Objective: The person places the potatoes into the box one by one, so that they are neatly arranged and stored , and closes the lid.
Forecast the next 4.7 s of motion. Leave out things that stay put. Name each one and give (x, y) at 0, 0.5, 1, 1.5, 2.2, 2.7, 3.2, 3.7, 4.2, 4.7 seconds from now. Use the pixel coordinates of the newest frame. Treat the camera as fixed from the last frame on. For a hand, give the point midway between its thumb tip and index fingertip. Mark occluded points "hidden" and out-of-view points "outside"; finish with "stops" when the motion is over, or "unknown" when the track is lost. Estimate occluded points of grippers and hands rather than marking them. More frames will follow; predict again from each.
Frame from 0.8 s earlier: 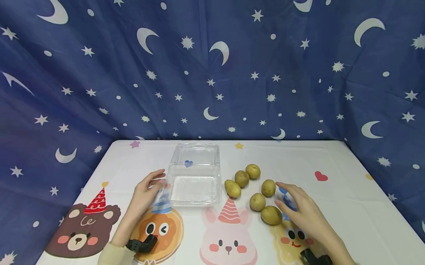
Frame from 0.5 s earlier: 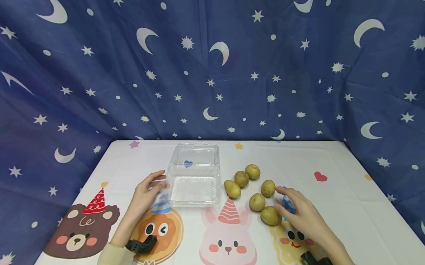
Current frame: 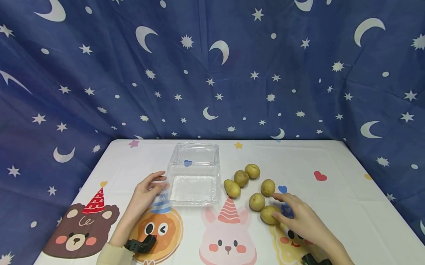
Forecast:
large yellow potato: (270, 215) (270, 215) (270, 215) (270, 215) (271, 216) (272, 214) (270, 208) (265, 201) (257, 192) (247, 185)
right hand: (270, 203) (269, 210) (268, 213) (268, 214) (269, 215) (270, 214) (268, 209) (263, 202) (256, 193) (245, 186)

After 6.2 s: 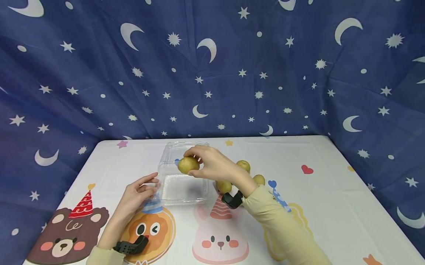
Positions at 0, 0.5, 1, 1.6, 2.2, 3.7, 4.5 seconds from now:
large yellow potato: (189, 166) (179, 169) (175, 171) (171, 179) stops
right hand: (187, 165) (177, 169) (173, 171) (170, 178) (169, 179) (181, 181) (194, 183)

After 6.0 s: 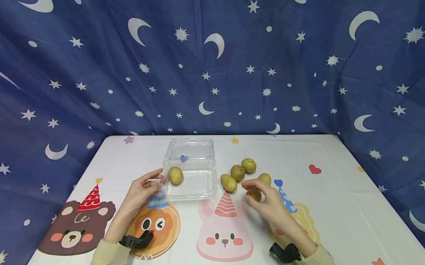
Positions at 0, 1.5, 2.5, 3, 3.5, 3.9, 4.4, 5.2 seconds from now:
round yellow potato: (254, 195) (253, 195) (253, 196) (252, 195) (248, 190) (241, 185) (227, 182) (206, 174)
right hand: (243, 191) (250, 193) (251, 195) (250, 193) (246, 190) (239, 185) (224, 181) (204, 173)

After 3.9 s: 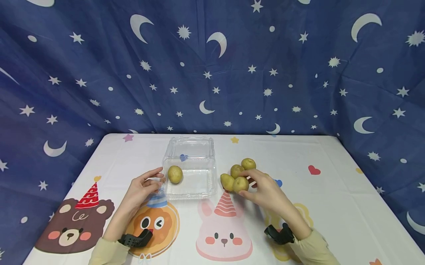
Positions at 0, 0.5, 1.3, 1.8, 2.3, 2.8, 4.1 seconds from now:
round yellow potato: (241, 185) (227, 181) (207, 173) (196, 172) (191, 171) stops
right hand: (239, 185) (225, 180) (205, 172) (194, 170) (188, 169) (187, 169) (192, 169)

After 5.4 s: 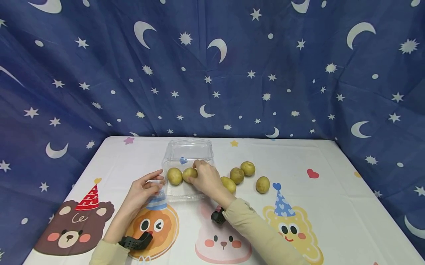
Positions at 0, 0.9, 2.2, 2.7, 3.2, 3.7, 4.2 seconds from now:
right hand: (190, 174) (207, 169) (256, 169) (259, 176) (258, 181) (260, 183) (260, 184)

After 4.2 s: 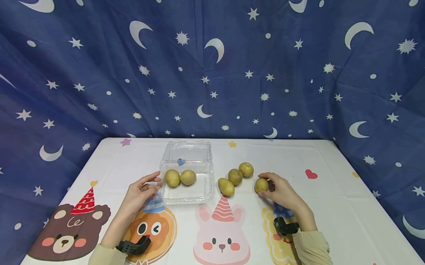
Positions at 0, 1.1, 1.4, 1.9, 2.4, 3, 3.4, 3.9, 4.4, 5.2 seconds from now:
oval yellow potato: (262, 186) (260, 187) (258, 187) (252, 181) (242, 177) (225, 173) (214, 172) (204, 173) (203, 176) (202, 178)
right hand: (258, 185) (256, 186) (254, 185) (248, 180) (238, 176) (223, 173) (211, 172) (200, 174) (199, 176) (198, 179)

